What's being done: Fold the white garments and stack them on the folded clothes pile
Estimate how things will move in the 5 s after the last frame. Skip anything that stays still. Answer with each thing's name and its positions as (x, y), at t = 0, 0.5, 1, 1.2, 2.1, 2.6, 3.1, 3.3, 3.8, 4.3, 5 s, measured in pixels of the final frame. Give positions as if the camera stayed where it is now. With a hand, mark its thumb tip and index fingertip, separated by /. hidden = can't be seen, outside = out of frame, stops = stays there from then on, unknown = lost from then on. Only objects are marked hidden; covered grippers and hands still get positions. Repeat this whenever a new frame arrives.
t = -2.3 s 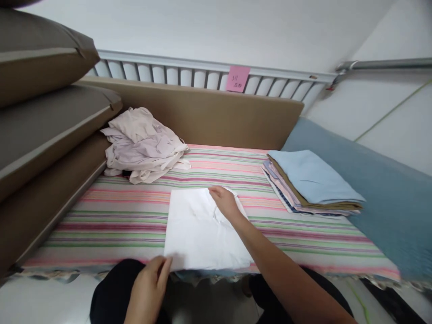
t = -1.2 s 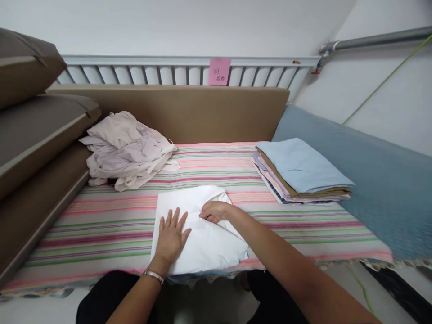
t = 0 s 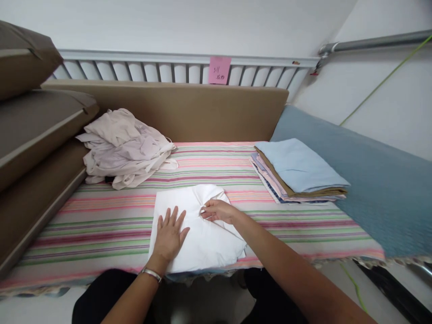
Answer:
white collared shirt: (195, 229) (195, 230) (196, 229) (196, 228) (193, 228) (195, 229) (194, 233) (195, 230) (202, 225) (207, 225) (202, 225)
right hand: (203, 209)/(205, 209) (201, 207)/(203, 210) (201, 222)/(203, 221) (203, 220)/(201, 221) (202, 217)/(196, 214) (217, 225)/(216, 226) (230, 204)/(231, 198) (227, 205)/(229, 202) (228, 209)/(227, 203) (225, 206)/(223, 196) (222, 190)/(221, 190)

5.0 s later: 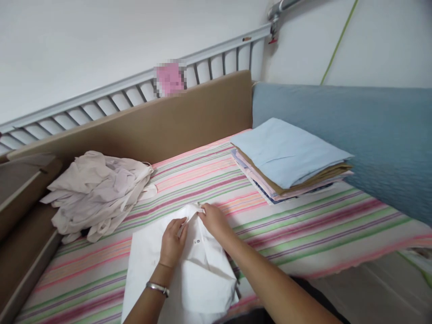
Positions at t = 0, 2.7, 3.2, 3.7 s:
white collared shirt: (180, 268) (173, 274) (177, 274) (177, 276)
left hand: (185, 225)/(187, 219) outside/(115, 314) outside/(116, 314) (106, 323)/(117, 309)
right hand: (200, 211)/(201, 209) (200, 237)/(203, 239) (196, 236)/(200, 235) (193, 237)/(197, 234)

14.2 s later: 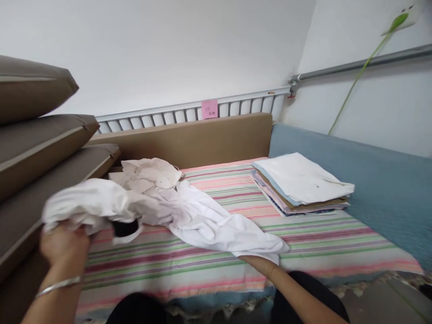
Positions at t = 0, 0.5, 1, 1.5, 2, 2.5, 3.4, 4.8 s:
white blouse with black collar: hidden (114, 262) (115, 262) (136, 258) (139, 264) (208, 257) (208, 254) (185, 285)
pale lavender shirt: hidden (198, 214) (172, 202) (146, 191) stops

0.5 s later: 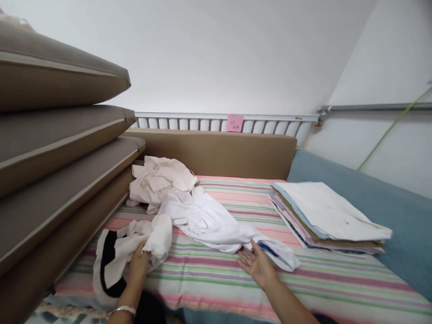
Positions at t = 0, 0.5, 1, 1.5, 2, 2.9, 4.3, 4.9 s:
white blouse with black collar: (134, 252) (135, 253) (157, 253) (162, 260) (228, 271) (228, 267) (230, 292) (236, 271)
pale lavender shirt: (213, 223) (188, 205) (166, 189) stops
left hand: (148, 251)/(152, 243) (150, 257)/(157, 246) (190, 281)/(198, 271) (182, 277)/(183, 260) (185, 280)/(186, 266) (218, 322)/(226, 308) (216, 244)/(213, 231) (209, 262)/(208, 264)

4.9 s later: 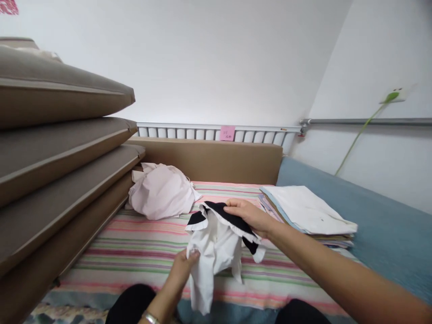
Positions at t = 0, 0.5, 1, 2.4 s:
white blouse with black collar: (217, 248) (215, 202) (177, 196) (204, 244)
left hand: (199, 250)/(199, 254) (142, 151)/(143, 149) (181, 131)/(175, 132) (156, 251)/(152, 257)
right hand: (224, 208)/(226, 211) (232, 143)/(231, 145) (232, 158)/(228, 159) (243, 311)/(240, 310)

